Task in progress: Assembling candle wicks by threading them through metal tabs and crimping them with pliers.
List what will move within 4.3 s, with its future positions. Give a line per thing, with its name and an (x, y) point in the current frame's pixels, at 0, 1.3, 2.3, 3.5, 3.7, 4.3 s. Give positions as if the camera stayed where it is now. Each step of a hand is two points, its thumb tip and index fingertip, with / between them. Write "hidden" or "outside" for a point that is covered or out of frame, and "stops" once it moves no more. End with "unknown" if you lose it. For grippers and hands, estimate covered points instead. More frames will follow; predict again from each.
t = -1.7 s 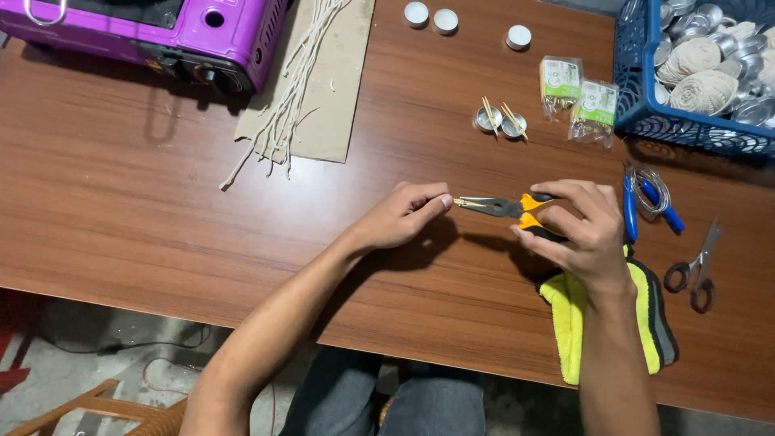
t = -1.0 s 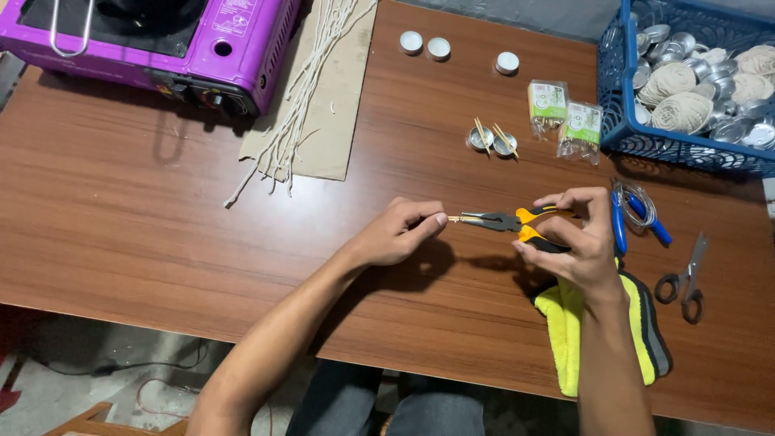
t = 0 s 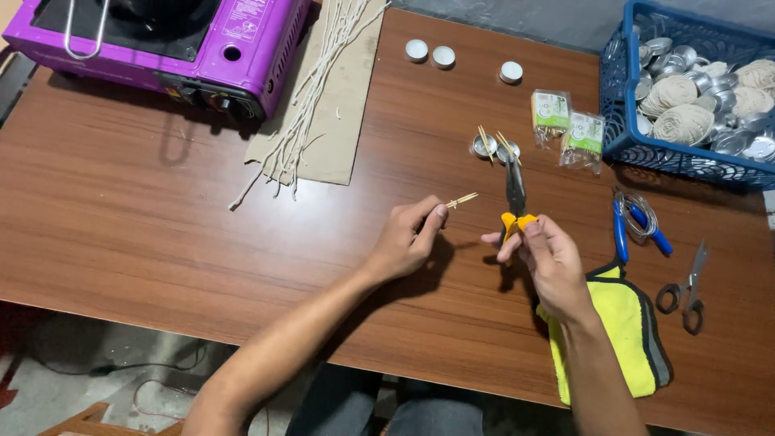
yellow and black needle-nose pliers: (517, 213) (476, 241) stops
right hand: (533, 220)/(522, 245) (484, 246)/(484, 277) (486, 249)/(480, 269) (487, 248)/(470, 261) (485, 248)/(478, 267) (490, 249)/(472, 260)

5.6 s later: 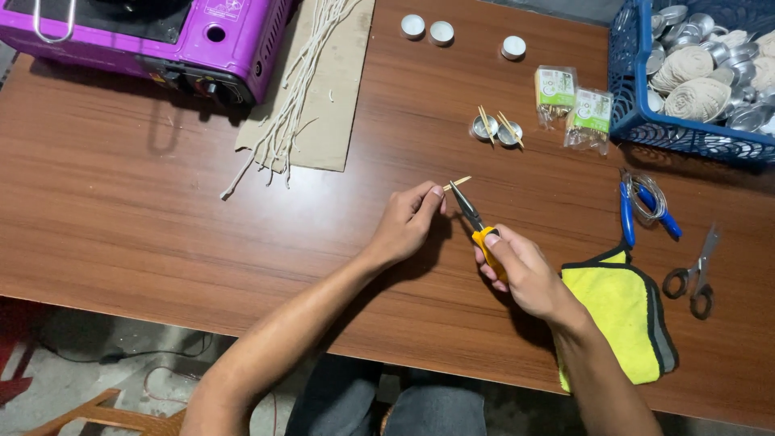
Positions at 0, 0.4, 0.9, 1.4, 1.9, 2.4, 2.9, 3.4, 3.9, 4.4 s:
yellow and black needle-nose pliers: (480, 228) (480, 227) (479, 228) (480, 225) (525, 199) (563, 183) stops
toothpick pair clamping a wick: (452, 184) (452, 183) (451, 184) (453, 181) (426, 162) (447, 182) (462, 213) (467, 221) stops
left hand: (437, 188)/(445, 212) (438, 188)/(444, 212) (437, 189)/(443, 213) (440, 185)/(446, 212) (412, 168)/(421, 194) (434, 185)/(425, 213) (452, 214)/(438, 237) (457, 218)/(441, 241) (458, 218)/(446, 236) (454, 215)/(442, 232)
right hand: (484, 232)/(476, 258) (492, 235)/(472, 245) (489, 236)/(472, 248) (485, 232)/(476, 255) (532, 213)/(515, 213) (548, 201)/(568, 203) (526, 197)/(537, 188) (477, 224)/(470, 217) (480, 222)/(472, 219) (481, 228)/(477, 209)

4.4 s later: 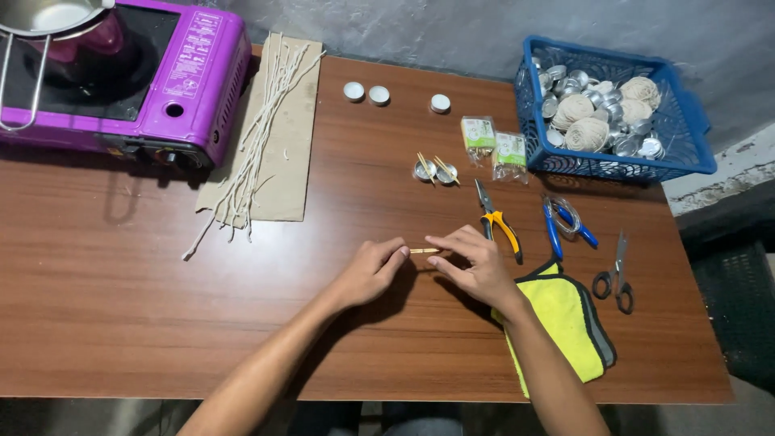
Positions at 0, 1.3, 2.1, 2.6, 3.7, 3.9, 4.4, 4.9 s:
toothpick pair clamping a wick: (420, 251) (394, 221) (398, 221) (396, 220) (402, 232) (408, 239) (437, 220) (443, 223)
aluminium tealight cup: hidden hidden (614, 133) (615, 140) (440, 231) stops
left hand: (406, 251)/(398, 267) (380, 226)/(371, 244) (383, 228)/(374, 247) (382, 227)/(372, 245) (389, 235)/(383, 252) stops
right hand: (430, 259)/(425, 242) (622, 156)/(616, 159) (588, 134)/(601, 121) (600, 135)/(609, 125) (423, 235)/(419, 217) (424, 241)/(418, 237) (458, 228)/(455, 227) (462, 229)/(460, 227)

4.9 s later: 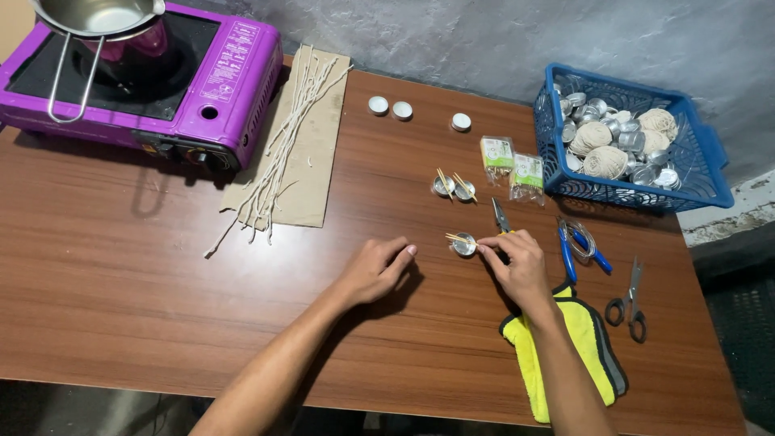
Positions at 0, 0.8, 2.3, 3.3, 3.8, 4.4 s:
toothpick pair clamping a wick: (461, 240) (460, 241) (446, 191) (419, 172) (422, 180) (422, 180)
aluminium tealight cup: (464, 245) (464, 245) (449, 202) (420, 181) stops
left hand: (414, 250)/(404, 266) (415, 249)/(403, 267) (340, 192)/(354, 212) stops
right hand: (479, 247)/(477, 244) (477, 252)/(476, 246) (446, 212)/(467, 201) (411, 185)/(437, 182) (414, 192)/(445, 180) (457, 236)/(479, 226)

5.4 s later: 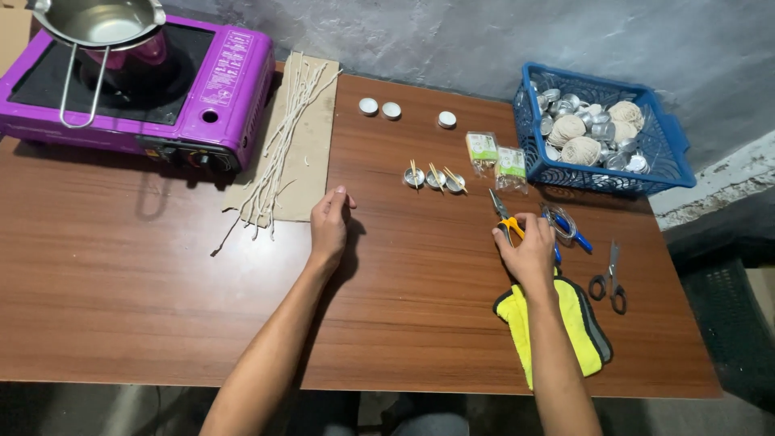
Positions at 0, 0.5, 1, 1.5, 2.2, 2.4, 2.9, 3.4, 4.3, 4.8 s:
black-handled scissors: (610, 279) (610, 279) (607, 288) (611, 286) (567, 240) (488, 231) (443, 212) (442, 230) (411, 237) (412, 237)
short piece of waxed wick: (286, 185) (286, 185) (286, 185) (286, 185) (286, 185) (286, 185) (320, 187) (355, 189) (401, 217) (400, 218)
left hand: (343, 189)/(355, 209) (339, 191)/(350, 211) (347, 195)/(356, 216) (347, 196)/(356, 215) (352, 197)/(361, 215) (341, 194)/(343, 207) (281, 195)/(277, 190) (351, 196)/(350, 194) (390, 221)/(391, 219) (390, 222)/(390, 221)
right hand: (497, 234)/(518, 220) (593, 258)/(603, 265) (600, 288)/(623, 302) (608, 289)/(624, 305) (562, 258)/(548, 250) (484, 245)/(473, 241) (436, 220)/(431, 233) (430, 238)/(426, 260) (407, 260)/(413, 280) (406, 260)/(413, 280)

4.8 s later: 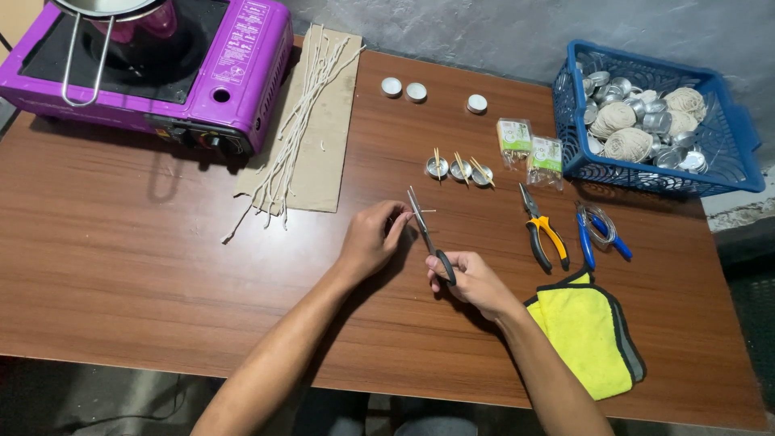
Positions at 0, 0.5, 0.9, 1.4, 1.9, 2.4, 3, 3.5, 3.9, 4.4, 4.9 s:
black-handled scissors: (430, 243) (430, 244) (430, 245) (431, 247) (433, 244) (493, 218) (666, 242) (636, 248) (627, 253) stops
left hand: (408, 215)/(408, 214) (408, 216)/(408, 214) (409, 216)/(407, 216) (409, 218)/(407, 217) (406, 213)/(404, 212) (332, 171)/(330, 173) (324, 176)/(319, 173) (326, 181)/(322, 180) (323, 181)/(321, 180) (324, 180)/(321, 179) (330, 179)/(330, 180)
right hand: (422, 258)/(429, 279) (425, 259)/(431, 281) (424, 261)/(431, 282) (422, 262)/(433, 284) (428, 258)/(434, 280) (473, 229)/(481, 237) (645, 257)/(675, 260) (630, 269)/(650, 266) (624, 269)/(639, 265) (657, 236)/(666, 230) (528, 171)/(520, 166)

